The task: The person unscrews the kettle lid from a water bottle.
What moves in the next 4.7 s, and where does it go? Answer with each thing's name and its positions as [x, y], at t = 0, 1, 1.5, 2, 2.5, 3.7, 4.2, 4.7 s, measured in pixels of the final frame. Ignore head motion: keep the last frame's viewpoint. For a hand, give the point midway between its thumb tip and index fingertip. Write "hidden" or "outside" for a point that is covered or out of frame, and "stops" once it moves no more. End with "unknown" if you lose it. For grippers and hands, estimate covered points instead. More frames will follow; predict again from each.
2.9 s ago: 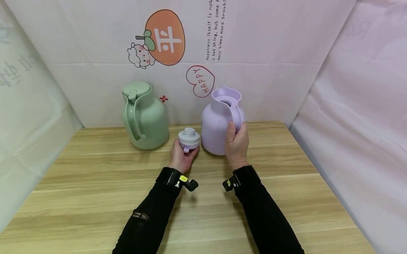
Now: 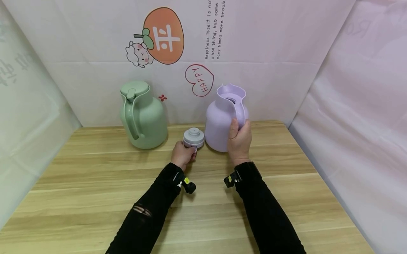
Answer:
left hand: [196, 146] [198, 146] [198, 146] [197, 146] [195, 146] [183, 148] [174, 153] [161, 153]
right hand: [241, 120] [242, 120] [242, 120] [242, 120] [241, 120] [238, 133] [212, 143] [197, 156]

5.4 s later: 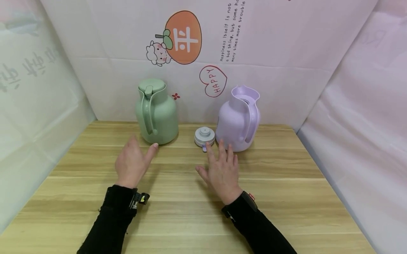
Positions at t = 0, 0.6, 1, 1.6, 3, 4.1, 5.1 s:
green kettle: [157, 115] [157, 115] [157, 115] [157, 115] [157, 116] [159, 123] [162, 130]
green kettle lid: [152, 85] [152, 85] [152, 85] [152, 86] [152, 87] [153, 93] [158, 100]
left hand: [149, 141] [149, 122] [152, 115] [154, 113] [157, 114] [157, 123] [162, 130]
right hand: [206, 156] [206, 155] [206, 155] [205, 155] [206, 155] [201, 152] [185, 135]

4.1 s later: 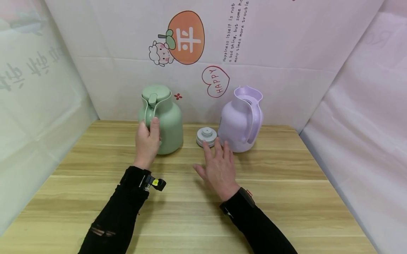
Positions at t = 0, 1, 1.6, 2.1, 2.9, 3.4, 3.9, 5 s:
green kettle: [161, 123] [164, 131] [167, 134] [169, 136] [173, 140] [175, 141] [178, 144] [179, 144]
green kettle lid: [156, 93] [161, 100] [164, 103] [167, 105] [171, 108] [174, 110] stops
left hand: [160, 123] [164, 131] [167, 135] [169, 137] [173, 143] [177, 146] [180, 149] [181, 150]
right hand: [203, 153] [187, 135] [183, 131] [181, 131] [185, 135] [188, 138] [191, 141] [199, 116]

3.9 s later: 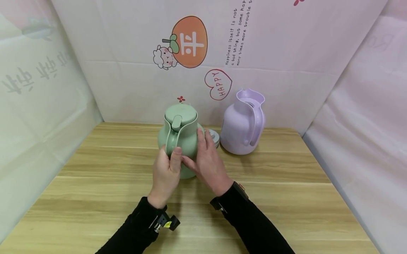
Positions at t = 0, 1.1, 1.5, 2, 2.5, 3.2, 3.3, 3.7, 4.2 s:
green kettle lid: [181, 114] [178, 114] [178, 114] [177, 111] [177, 111] [173, 112] stops
right hand: [194, 143] [202, 119] [176, 108] [175, 114] [177, 119] [174, 113] [174, 113] [174, 115] [172, 111]

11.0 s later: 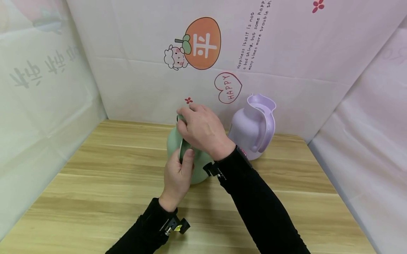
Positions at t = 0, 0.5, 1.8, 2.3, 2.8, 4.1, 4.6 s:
green kettle lid: [183, 118] [183, 119] [184, 118] [187, 110] [183, 115] [182, 118] [182, 118]

